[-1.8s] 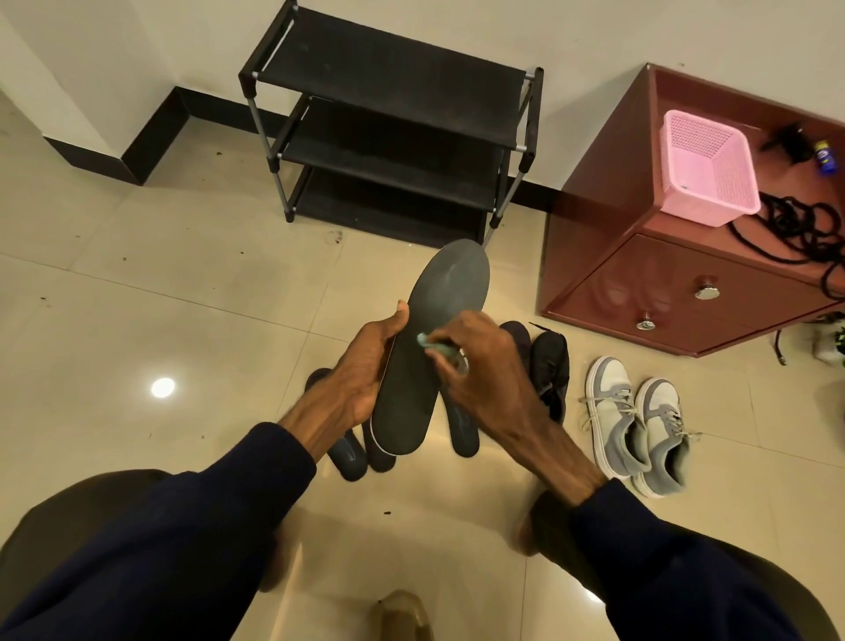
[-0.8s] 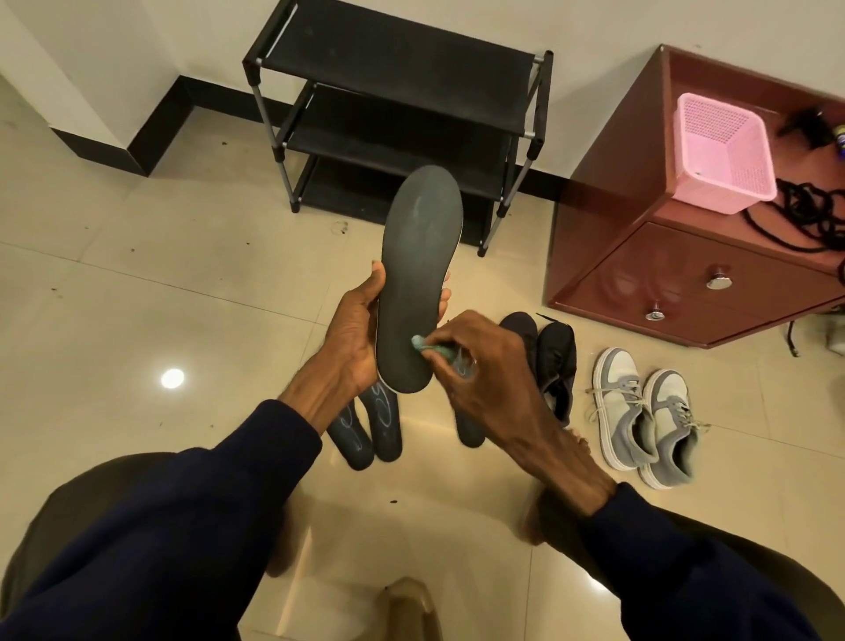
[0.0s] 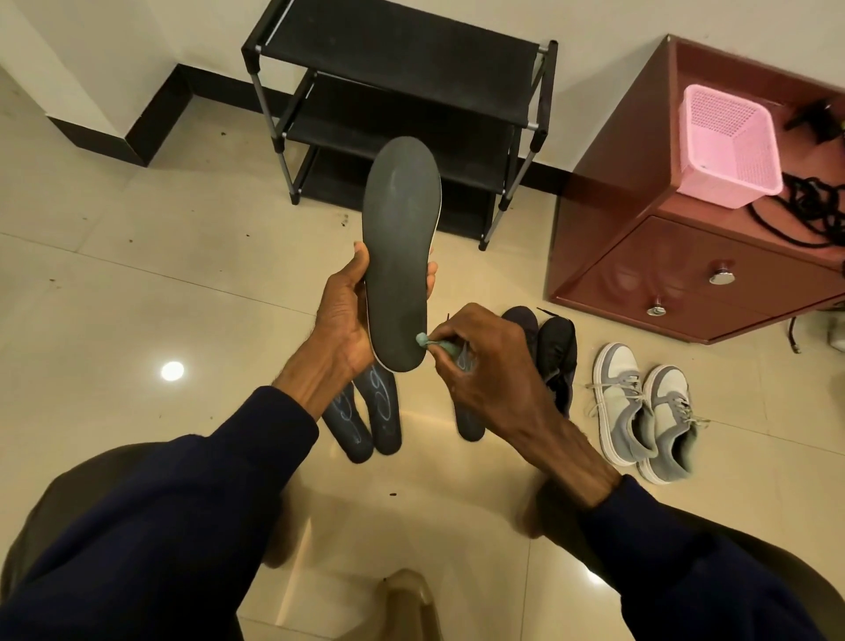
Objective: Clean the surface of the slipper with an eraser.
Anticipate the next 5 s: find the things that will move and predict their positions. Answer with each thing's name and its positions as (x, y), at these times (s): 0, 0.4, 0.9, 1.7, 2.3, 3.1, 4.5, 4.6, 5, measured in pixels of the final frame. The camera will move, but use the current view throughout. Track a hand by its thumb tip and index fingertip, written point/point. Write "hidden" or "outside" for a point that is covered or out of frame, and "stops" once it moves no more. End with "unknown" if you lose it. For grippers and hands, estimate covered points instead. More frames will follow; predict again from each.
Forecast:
dark grey insole with white underside: (400, 252) (423, 269) (436, 282) (412, 331) (431, 343) (428, 355) (431, 377) (435, 379) (431, 384)
small teal eraser: (432, 342) (436, 308) (397, 326) (402, 346) (455, 295) (440, 297) (478, 281) (482, 279) (473, 279)
left hand: (369, 243)/(415, 257) (393, 256)/(427, 270) (403, 270)/(432, 287) (401, 298)/(432, 313) (414, 309)/(451, 322) (408, 292)/(450, 312) (414, 298)/(454, 315) stops
right hand: (426, 353)/(434, 338) (429, 322)/(435, 303) (399, 343)/(396, 321) (405, 359)/(410, 349) (457, 303)/(464, 299) (439, 306)/(438, 286) (473, 282)/(476, 279) (467, 286)/(468, 283) (458, 282)/(461, 281)

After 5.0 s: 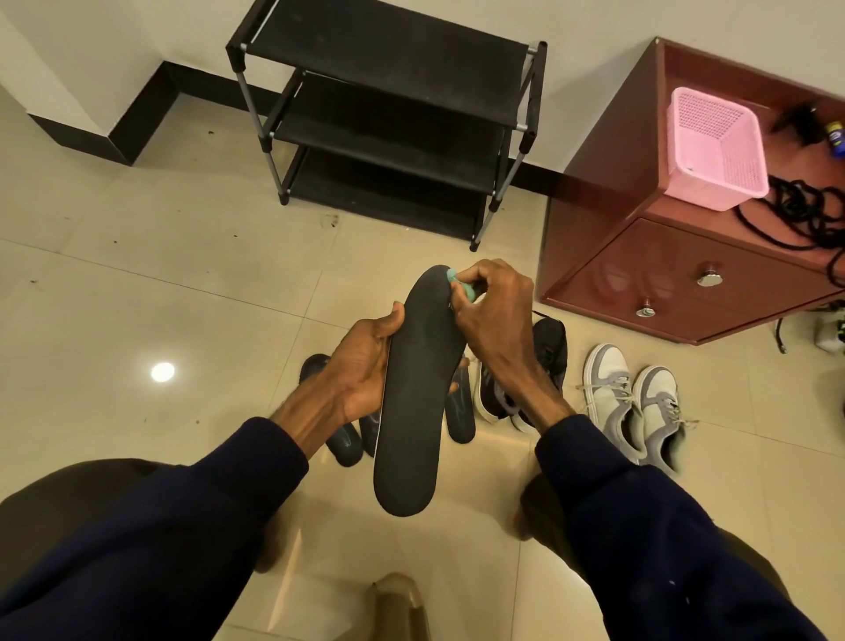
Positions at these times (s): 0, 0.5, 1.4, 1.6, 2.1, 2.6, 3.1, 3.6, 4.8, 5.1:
dark grey insole with white underside: (416, 389) (406, 379) (403, 385) (409, 390) (393, 380) (397, 385) (388, 378) (398, 378) (379, 331) (382, 343)
small teal eraser: (459, 283) (406, 300) (411, 295) (465, 273) (427, 319) (429, 338) (414, 358) (450, 306) stops
left hand: (402, 305)/(440, 318) (387, 299)/(427, 311) (396, 299)/(433, 314) (401, 306)/(440, 329) (388, 295)/(426, 322) (389, 299)/(421, 331) (372, 293)/(404, 320) (398, 307)/(407, 321) (365, 276)/(379, 290) (368, 281)/(381, 292)
right hand: (444, 286)/(447, 284) (408, 311)/(410, 305) (413, 302)/(417, 289) (456, 273)/(460, 268) (428, 325)/(428, 315) (424, 354)/(422, 344) (413, 366)/(412, 354) (449, 313)/(449, 304) (409, 378)/(403, 372) (454, 305)/(453, 299)

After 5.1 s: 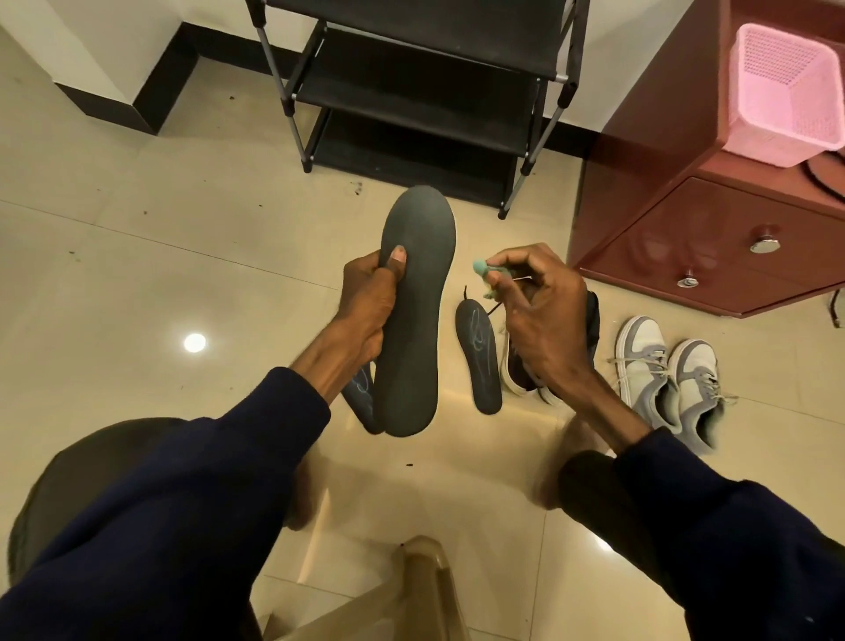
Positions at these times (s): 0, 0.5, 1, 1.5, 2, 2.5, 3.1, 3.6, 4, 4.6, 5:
dark grey insole with white underside: (413, 311) (406, 308) (404, 270) (386, 279) (391, 245) (448, 282) (473, 327) (454, 332) (452, 337) (445, 327) (444, 320)
small teal eraser: (486, 268) (430, 315) (431, 316) (412, 344) (434, 332) (483, 251) (542, 225) (501, 249) (522, 240) (488, 249) (479, 256)
left hand: (400, 246)/(412, 258) (389, 249)/(401, 262) (453, 272)/(436, 294) (383, 231)/(401, 251) (386, 230)/(405, 231) (449, 274)/(455, 279) (473, 319)/(492, 292) (451, 279)/(484, 307) (457, 295)/(486, 318) (444, 286)/(472, 303) (442, 278)/(474, 293)
right hand: (491, 270)/(490, 263) (443, 316)/(434, 307) (439, 316)/(433, 303) (430, 342)/(422, 330) (448, 326)/(440, 320) (494, 248)/(492, 244) (536, 232)/(540, 216) (499, 252)/(502, 239) (517, 239)/(519, 227) (483, 252)/(488, 236) (474, 262)/(479, 248)

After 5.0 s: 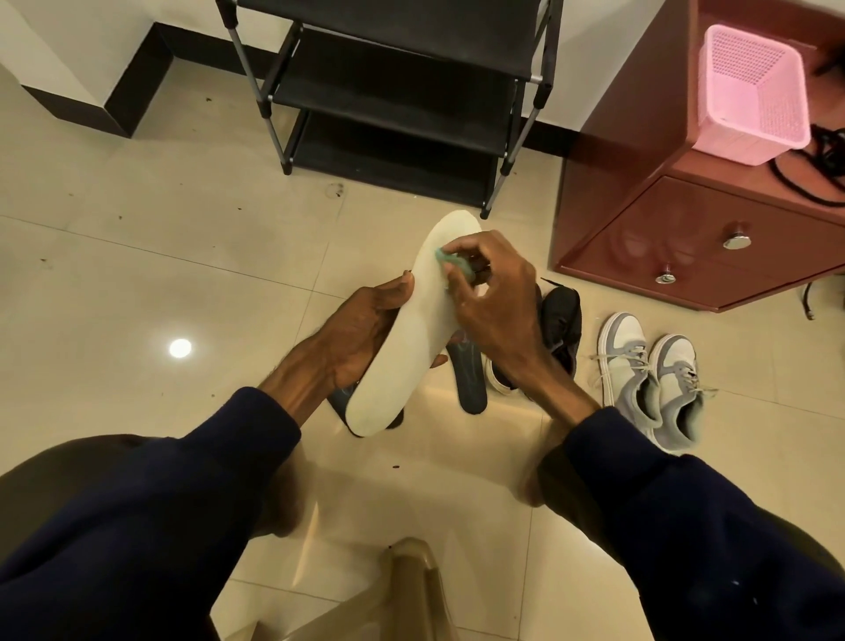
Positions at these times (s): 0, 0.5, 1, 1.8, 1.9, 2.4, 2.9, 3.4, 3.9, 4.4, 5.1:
dark grey insole with white underside: (419, 324) (401, 314) (401, 285) (374, 267) (372, 266) (366, 260) (384, 270) (406, 295) (391, 286) (412, 307) (422, 303)
small teal eraser: (452, 259) (408, 299) (394, 321) (394, 341) (414, 322) (392, 368) (401, 338) (446, 270) (419, 292) (470, 261) (472, 278)
left hand: (416, 282)/(448, 296) (398, 267)/(435, 278) (379, 249)/(420, 269) (347, 226)/(399, 235) (344, 228)/(397, 234) (336, 223)/(384, 226) (357, 231)/(404, 239) (390, 261)/(419, 274) (382, 258)/(413, 270) (405, 266)/(423, 293) (427, 277)/(433, 284)
right hand: (447, 265)/(451, 251) (415, 299)/(420, 293) (398, 326)/(398, 315) (405, 345)/(406, 338) (413, 338)/(416, 328) (392, 374)/(388, 362) (406, 334)/(403, 320) (438, 271)/(441, 258) (418, 289)/(418, 274) (458, 258)/(466, 249) (472, 281)/(473, 274)

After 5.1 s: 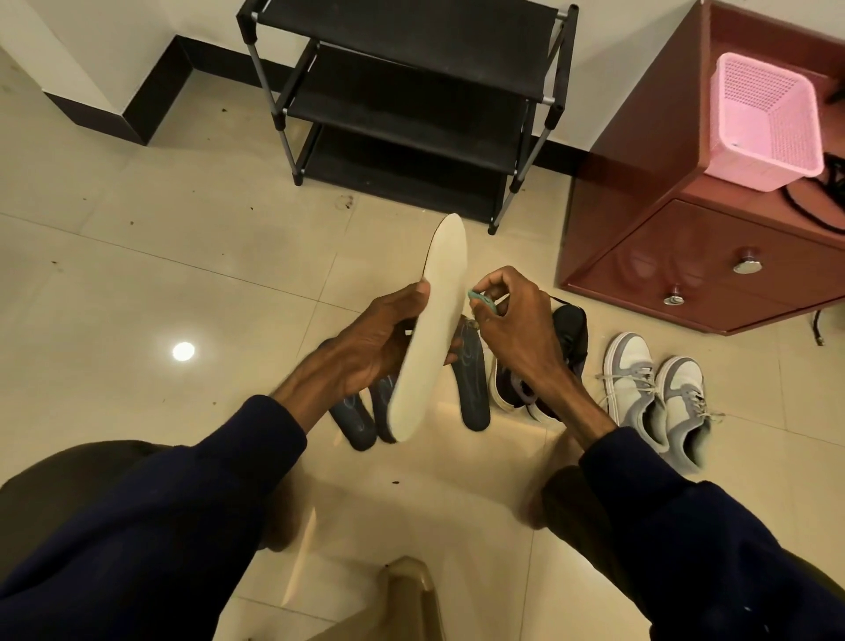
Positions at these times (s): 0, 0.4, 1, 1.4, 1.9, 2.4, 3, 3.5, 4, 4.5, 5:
dark grey insole with white underside: (433, 328) (427, 375) (421, 368) (427, 394) stops
small teal eraser: (481, 297) (493, 348) (482, 371) (490, 371) (501, 362) (508, 327) (523, 417) (569, 409) (560, 287) (562, 271) (545, 248)
dark grey insole with chalk scribbles: (470, 375) (470, 375) (470, 375) (470, 375) (507, 364) (545, 460) hidden outside (558, 278) (543, 239) (504, 202)
left hand: (436, 296)/(441, 301) (456, 354)/(429, 364) (446, 373)/(397, 365) (460, 368)/(425, 364) (481, 404)/(458, 386) (453, 375)/(456, 347) (430, 501)/(464, 413) (474, 419)/(500, 342) (500, 302)/(516, 255) (506, 282)/(527, 233) (480, 261)/(492, 214)
right hand: (480, 300)/(482, 293) (490, 348)/(489, 343) (482, 370)/(485, 366) (492, 369)/(495, 365) (502, 361)/(505, 357) (505, 324)/(509, 316) (514, 420)/(525, 405) (563, 409)/(574, 394) (551, 283)/(558, 274) (555, 276)/(565, 260) (543, 250)/(551, 235)

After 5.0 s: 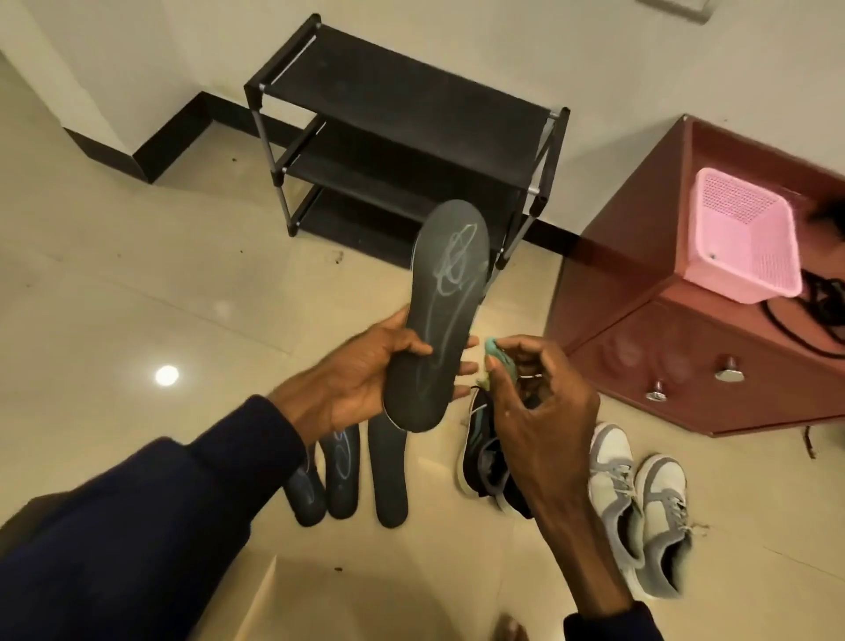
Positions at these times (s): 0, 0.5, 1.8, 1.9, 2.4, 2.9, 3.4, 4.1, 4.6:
small teal eraser: (498, 353) (656, 74) hidden hidden hidden hidden hidden hidden hidden
left hand: (431, 356)/(452, 306) (479, 299)/(519, 181) unknown
right hand: (495, 355)/(505, 340) (645, 96)/(656, 50) unknown

